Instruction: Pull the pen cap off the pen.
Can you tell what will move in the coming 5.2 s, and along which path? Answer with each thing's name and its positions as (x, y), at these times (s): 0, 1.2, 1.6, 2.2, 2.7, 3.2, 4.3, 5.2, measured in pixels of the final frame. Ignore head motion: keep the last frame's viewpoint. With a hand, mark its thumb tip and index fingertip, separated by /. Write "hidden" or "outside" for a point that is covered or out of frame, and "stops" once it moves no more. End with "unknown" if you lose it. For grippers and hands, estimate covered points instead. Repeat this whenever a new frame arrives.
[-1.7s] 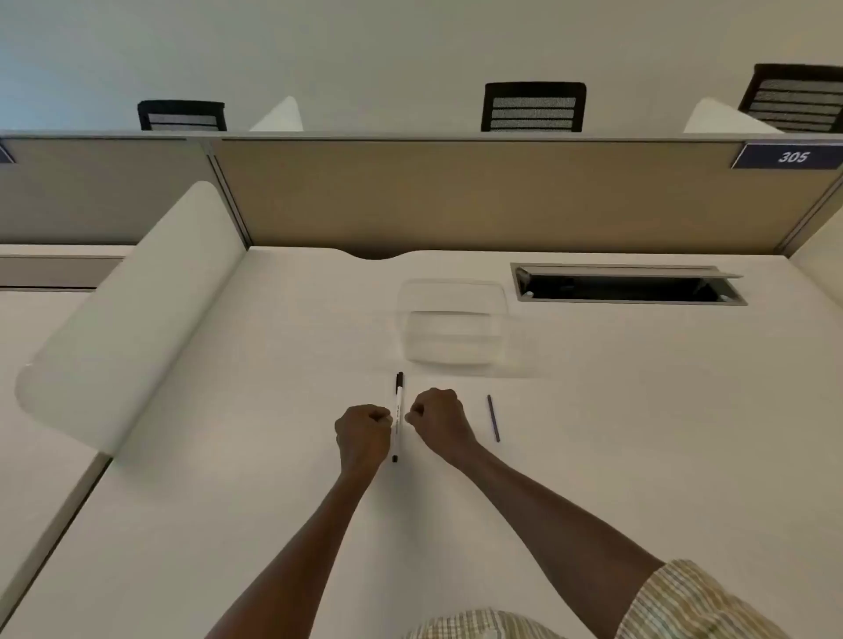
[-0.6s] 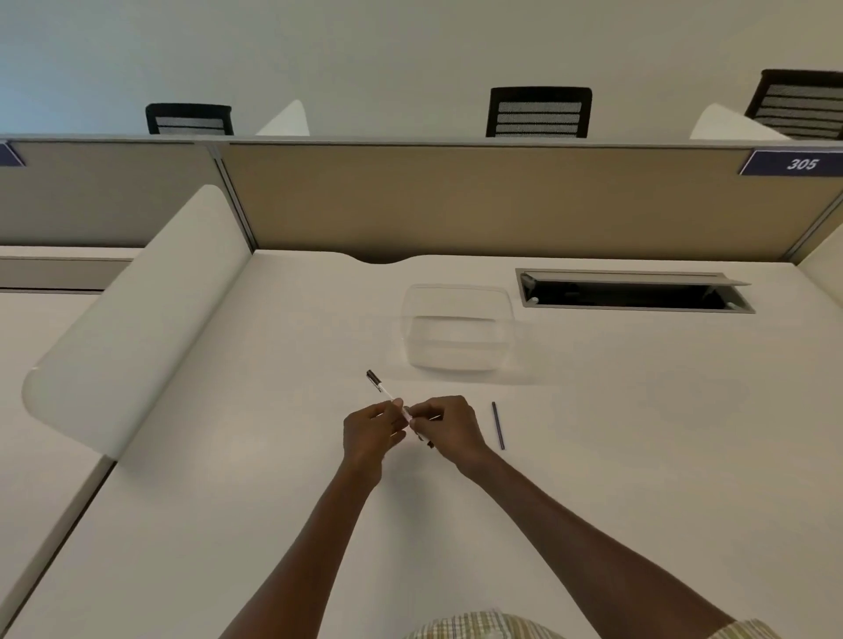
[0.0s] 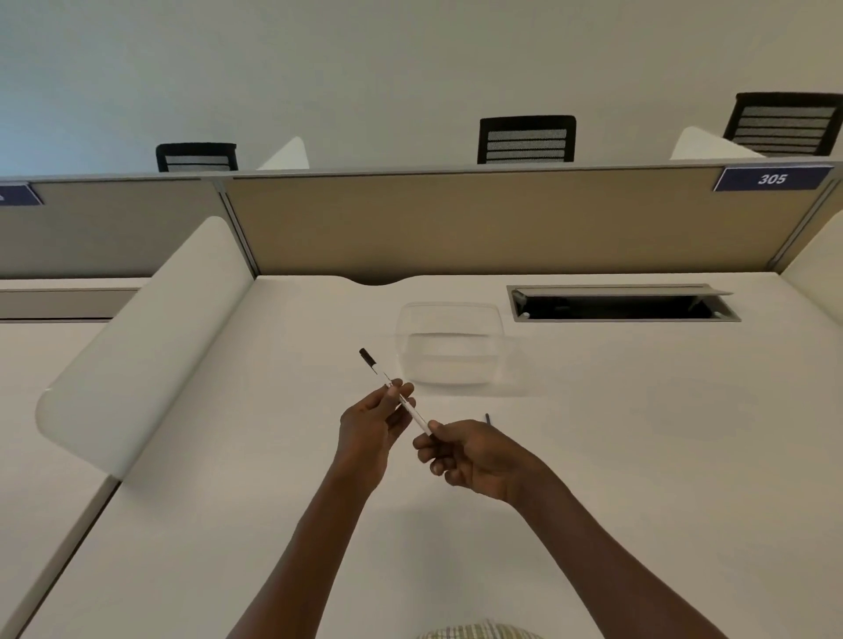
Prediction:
white pen barrel with black tip: (396, 393) (385, 389) (384, 373) (378, 370) (371, 351) (369, 357) (357, 350) (351, 347)
left hand: (395, 391)/(405, 386) (401, 389)/(413, 391) (401, 384)/(407, 378) (402, 370)/(410, 371) (395, 359)/(400, 352) (391, 355)/(398, 356) (377, 350)/(388, 353) (373, 344)/(382, 346)
right hand: (429, 424)/(414, 448) (430, 406)/(423, 427) (428, 397)/(424, 416) (429, 385)/(427, 403) (426, 369)/(415, 391) (422, 372)/(422, 381) (408, 353)/(396, 385) (403, 352)/(403, 376)

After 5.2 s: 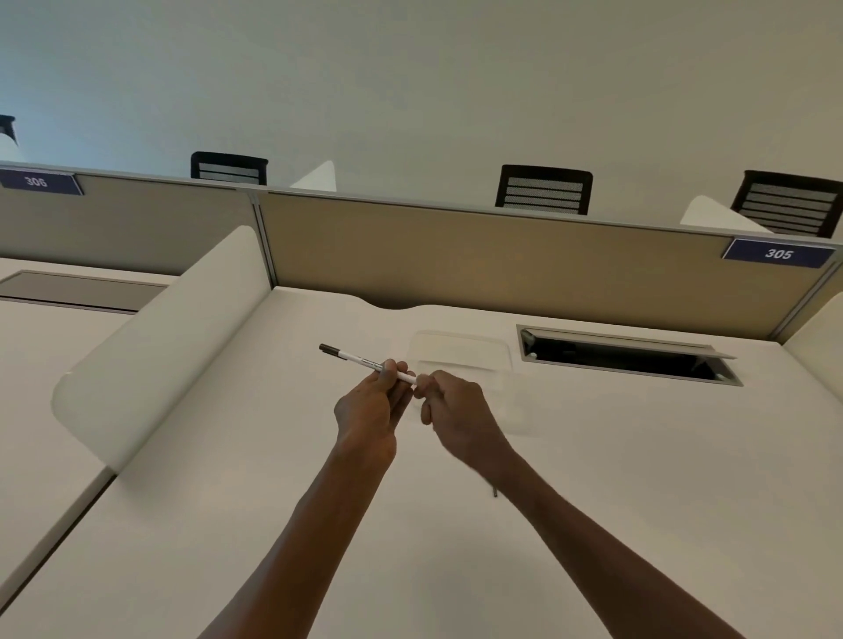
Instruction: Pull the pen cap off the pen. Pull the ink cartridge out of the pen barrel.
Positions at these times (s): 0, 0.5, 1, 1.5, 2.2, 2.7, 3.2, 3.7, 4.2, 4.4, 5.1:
white pen barrel with black tip: (373, 365) (371, 361) (373, 371) (370, 368) (363, 368) (387, 387) (385, 406) (380, 412) (379, 412) stops
left hand: (394, 365)/(403, 368) (394, 365)/(401, 365) (393, 377)/(401, 378) (386, 370)/(390, 372) (384, 368)/(394, 369) (393, 383)/(396, 385) (418, 402)/(432, 386) (414, 404)/(425, 387) (411, 405)/(422, 391) (412, 407)/(423, 394) (413, 413)/(423, 399)
right hand: (422, 376)/(419, 400) (425, 373)/(414, 399) (410, 383)/(416, 410) (403, 384)/(412, 413) (408, 374)/(406, 390) (429, 389)/(425, 398) (430, 392)/(438, 409) (443, 379)/(448, 411) (445, 370)/(449, 403) (442, 385)/(447, 417) (449, 391)/(451, 418)

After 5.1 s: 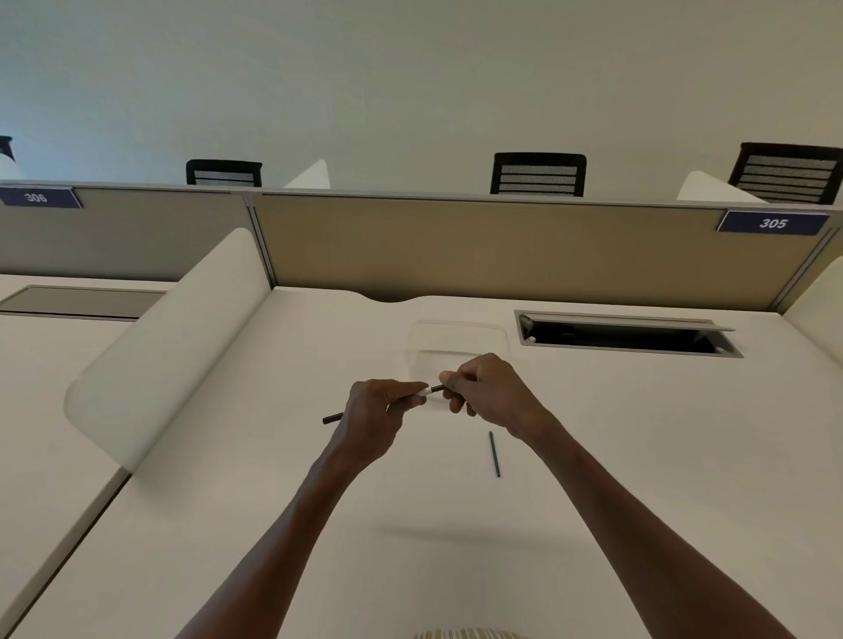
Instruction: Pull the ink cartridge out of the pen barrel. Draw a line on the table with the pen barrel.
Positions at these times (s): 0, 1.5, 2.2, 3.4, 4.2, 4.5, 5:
white pen barrel with black tip: (378, 404) (379, 410) (391, 407) (403, 411) (438, 414) (462, 418) (411, 427)
short black pen end cap: (440, 389) (445, 389) (473, 432) (469, 442) stops
left hand: (411, 397)/(420, 383) (407, 404)/(418, 391) (406, 402)/(410, 392) (420, 407)/(424, 397) (431, 419)/(445, 400) (377, 433)/(374, 412) (346, 462)/(339, 439)
right hand: (443, 373)/(447, 399) (459, 390)/(453, 386) (474, 443)/(473, 443) (467, 447)/(481, 461) (444, 418)/(442, 417) (465, 415)/(500, 405) (407, 428)/(412, 395)

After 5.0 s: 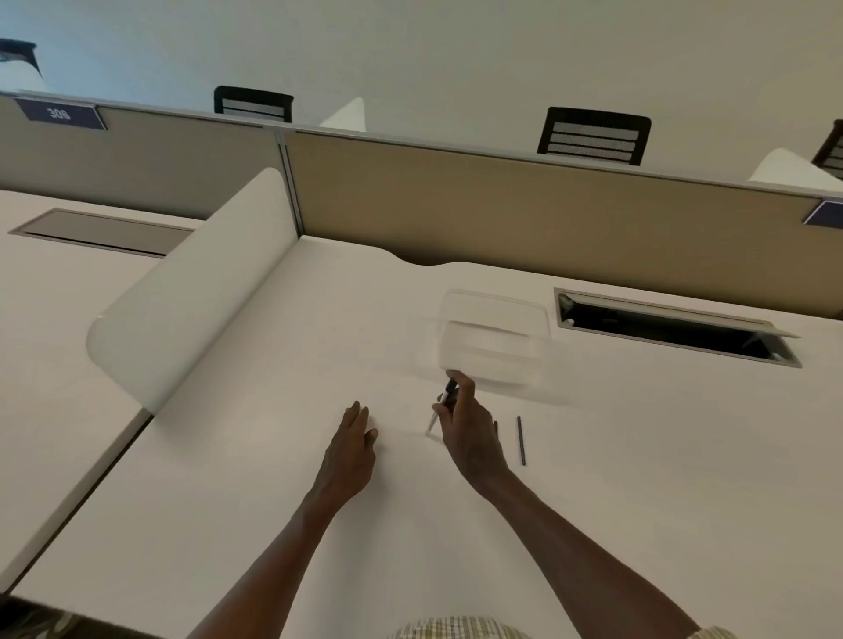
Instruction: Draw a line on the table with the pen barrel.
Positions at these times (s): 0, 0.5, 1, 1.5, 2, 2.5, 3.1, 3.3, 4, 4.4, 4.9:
white pen barrel with black tip: (441, 406) (435, 406) (433, 394) (432, 406) (437, 396) (428, 408) (430, 409) (430, 403) (426, 408) (426, 406) (426, 374)
left hand: (368, 431)/(362, 406) (380, 436)/(362, 407) stops
right hand: (436, 407)/(446, 374) (435, 404)/(437, 378) (433, 390)/(441, 362) (431, 402)/(436, 377) (442, 388)/(448, 367) (428, 400)/(430, 380) (430, 401)/(433, 381) (431, 395)/(436, 374) (425, 402)/(427, 383) (427, 396)/(430, 376) (428, 363)/(431, 336)

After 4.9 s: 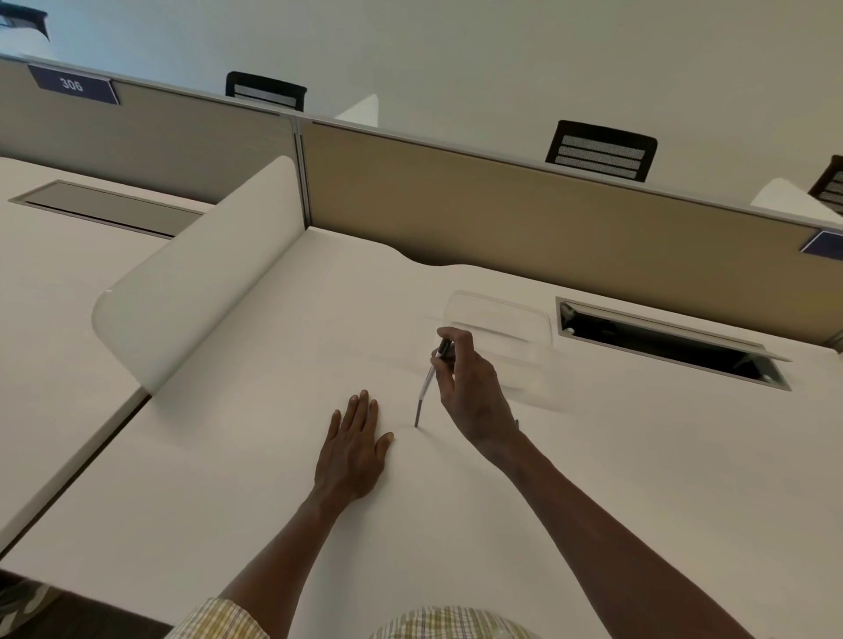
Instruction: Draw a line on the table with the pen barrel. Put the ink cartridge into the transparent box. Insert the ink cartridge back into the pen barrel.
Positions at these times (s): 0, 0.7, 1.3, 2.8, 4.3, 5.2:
white pen barrel with black tip: (433, 370) (449, 363) (431, 372) (395, 342) (413, 335) (426, 347)
dark ink cartridge: (418, 412) (420, 407) (420, 407) (418, 385) (485, 333) (497, 330)
left hand: (385, 431)/(369, 398) (382, 421)/(368, 396) (428, 387)/(430, 376) (399, 347)/(398, 341) (413, 341)/(419, 335) (428, 352)/(435, 348)
right hand: (436, 359)/(441, 333) (455, 348)/(456, 314) (433, 354)/(440, 321) (422, 395)/(425, 397) (494, 328)/(498, 334) (463, 359)/(462, 364)

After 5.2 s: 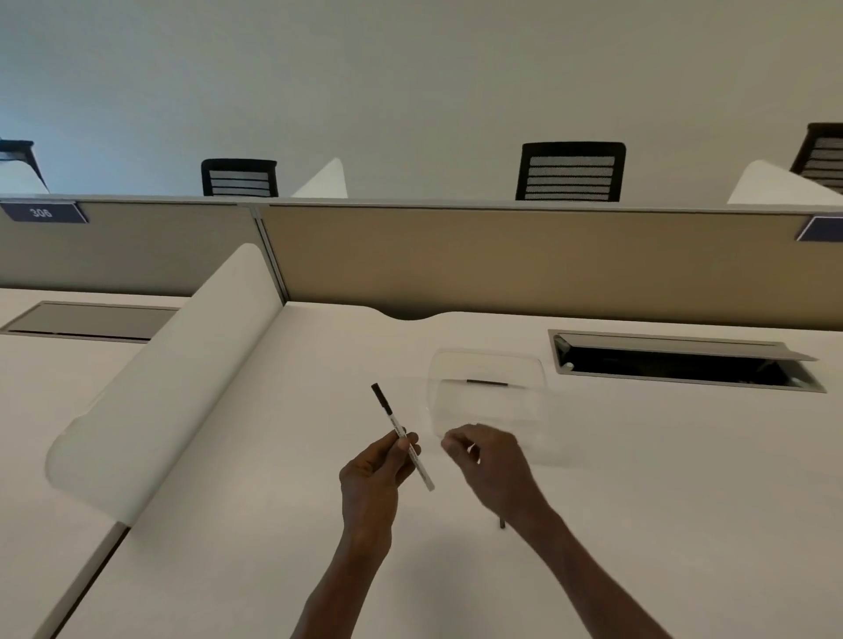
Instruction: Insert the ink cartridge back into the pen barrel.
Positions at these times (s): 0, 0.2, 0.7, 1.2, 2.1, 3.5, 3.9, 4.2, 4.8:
white pen barrel with black tip: (402, 436) (403, 440) (411, 480) (432, 504) (430, 514) (443, 502) (442, 504) (445, 505) (448, 495)
blue ink cartridge: (526, 508) (526, 508) hidden hidden (530, 518) (491, 454) (492, 456) (496, 456) (483, 458)
left hand: (405, 441)/(411, 435) (409, 451)/(417, 443) (408, 493)/(403, 484) (441, 510)/(454, 493) (436, 512)/(444, 498) (450, 506)/(453, 486) (451, 507)/(456, 489) (453, 508)/(458, 487) (448, 501)/(458, 497)
right hand: (445, 441)/(446, 444) (431, 478)/(434, 467) (453, 499)/(450, 500) (456, 500)/(448, 506) (521, 505)/(539, 499) (499, 435)/(505, 410) (499, 436)/(506, 410) (503, 436)/(511, 411) (483, 451)/(493, 428)

